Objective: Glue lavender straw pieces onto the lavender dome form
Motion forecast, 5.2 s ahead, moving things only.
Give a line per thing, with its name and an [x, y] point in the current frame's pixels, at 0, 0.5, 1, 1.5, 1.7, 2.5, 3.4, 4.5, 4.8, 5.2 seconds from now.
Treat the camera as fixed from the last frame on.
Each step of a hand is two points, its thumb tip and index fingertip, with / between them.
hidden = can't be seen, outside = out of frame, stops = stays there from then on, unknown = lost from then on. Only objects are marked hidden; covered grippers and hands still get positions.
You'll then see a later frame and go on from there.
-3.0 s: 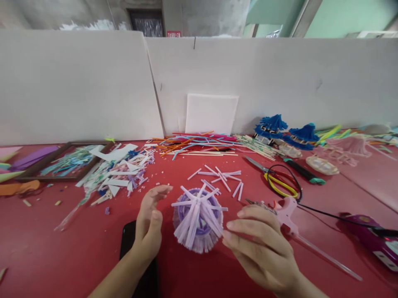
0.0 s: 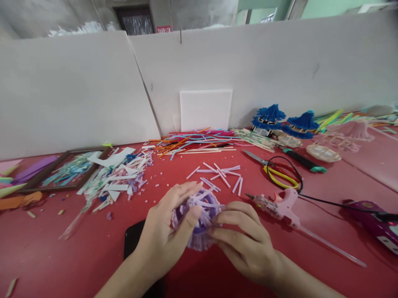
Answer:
left hand: [197, 204]/[199, 187] [199, 201]/[203, 187] [200, 198]/[203, 185] [205, 202]/[205, 185] [204, 201]/[205, 185] [200, 200]/[203, 186] [201, 199]/[203, 185] [152, 182]/[160, 182] [154, 183]/[156, 179] [159, 184]/[161, 183]
right hand: [221, 232]/[211, 234] [221, 231]/[212, 236] [220, 234]/[218, 227] [222, 229]/[221, 219] [221, 228]/[218, 217] [217, 236]/[215, 228] [219, 229]/[216, 230] [243, 211]/[233, 209] [240, 177]/[236, 181] [237, 180]/[237, 184]

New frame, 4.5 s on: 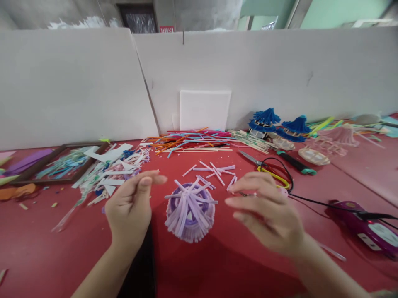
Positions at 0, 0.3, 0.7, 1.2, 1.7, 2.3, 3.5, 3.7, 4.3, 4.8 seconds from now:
lavender straw piece: [231, 183] [231, 183] [230, 184] [212, 164] hidden [226, 259] [207, 212] hidden hidden hidden
left hand: [148, 176]/[156, 177] [149, 178]/[152, 174] [154, 180]/[157, 179] [193, 189]/[191, 172] [196, 203]/[200, 208] [186, 226]/[209, 242] [194, 197]/[189, 179] [194, 197]/[195, 183] [194, 198]/[199, 191] [192, 198]/[199, 191]
right hand: [233, 204]/[224, 202] [234, 176]/[230, 179] [230, 179]/[231, 183] [226, 163]/[225, 166] [212, 215]/[199, 205] [232, 268]/[241, 268] [211, 224]/[205, 223] [206, 226]/[203, 227] [210, 233]/[202, 234] [213, 233]/[204, 237]

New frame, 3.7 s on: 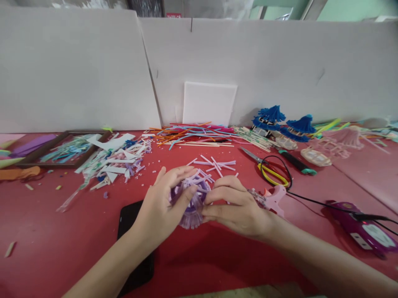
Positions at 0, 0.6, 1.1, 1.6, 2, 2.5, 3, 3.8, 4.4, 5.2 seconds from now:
pink hot glue gun: [271, 199] [271, 199] [271, 199] [271, 199] [271, 199] [277, 200] [234, 205] [232, 202] [228, 205] [230, 204]
left hand: [194, 186]/[196, 173] [194, 187]/[199, 181] [192, 187]/[199, 182] [179, 184]/[182, 166] [178, 189]/[185, 169] [187, 244]/[170, 173] [187, 213]/[174, 182] [175, 200]/[165, 174] [177, 199]/[169, 176] [177, 200]/[170, 177]
right hand: [204, 214]/[200, 215] [207, 220]/[199, 221] [210, 220]/[201, 224] [242, 200]/[234, 194] [287, 196]/[263, 178] [275, 195]/[267, 184] [240, 196]/[232, 188] [244, 203]/[232, 193] [243, 206]/[230, 196] [238, 202]/[232, 202]

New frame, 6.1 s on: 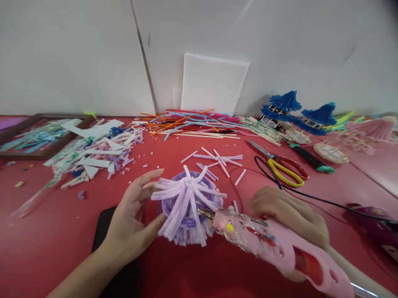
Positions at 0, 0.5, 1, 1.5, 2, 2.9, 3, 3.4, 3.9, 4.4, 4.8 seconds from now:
pink hot glue gun: [274, 245] [280, 253] [277, 209] [276, 196] [298, 209] stops
lavender straw piece: [236, 206] [236, 206] [236, 206] [236, 206] [238, 225] [286, 189] [288, 194] [260, 222] [215, 195] [219, 201] [207, 203]
left hand: [173, 209]/[163, 173] [173, 207]/[160, 172] [171, 208]/[160, 172] [161, 223]/[154, 172] unknown
right hand: [266, 218]/[256, 223] [270, 222]/[266, 234] unknown

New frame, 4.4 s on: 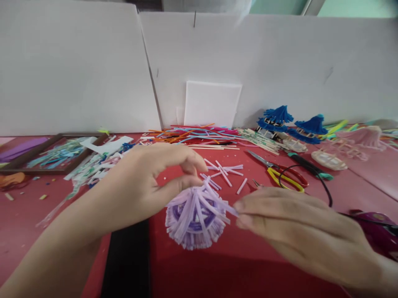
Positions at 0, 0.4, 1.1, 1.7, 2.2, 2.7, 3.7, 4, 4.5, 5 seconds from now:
lavender straw piece: [221, 204] [213, 207] [216, 212] [214, 211] [214, 212] [212, 213] hidden hidden hidden hidden
left hand: [197, 174]/[201, 177] [188, 165]/[195, 160] [201, 194]/[202, 169] [202, 197]/[206, 173] [200, 197]/[205, 170] [207, 195]/[212, 179] [199, 188]/[205, 175] [202, 207]/[202, 174] [192, 205]/[194, 175] [194, 209]/[201, 182]
right hand: [249, 223]/[236, 225] [231, 233]/[224, 237] [222, 243]/[209, 239] [229, 247]/[219, 252] [230, 248]/[218, 250] [225, 252]/[218, 257] [240, 259]/[223, 259] [280, 179]/[270, 175] [209, 199]/[207, 197] [201, 197]/[199, 201]

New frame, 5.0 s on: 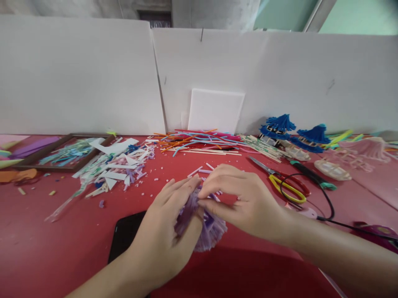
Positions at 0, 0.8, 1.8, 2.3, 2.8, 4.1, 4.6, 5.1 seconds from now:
pink hot glue gun: [305, 212] [305, 212] [279, 213] [268, 193] [289, 229] [266, 233] [277, 237] [281, 246]
left hand: [196, 210]/[203, 184] [193, 206]/[205, 188] [167, 175]/[185, 170] [156, 175]/[171, 175] [195, 192]/[217, 167] [194, 205]/[211, 168] unknown
right hand: [202, 198]/[201, 202] [205, 198]/[204, 203] [305, 218]/[280, 203] [256, 196]/[255, 186] [265, 225]/[257, 211] [265, 225]/[257, 222] [282, 226]/[271, 226] [292, 228]/[279, 231]

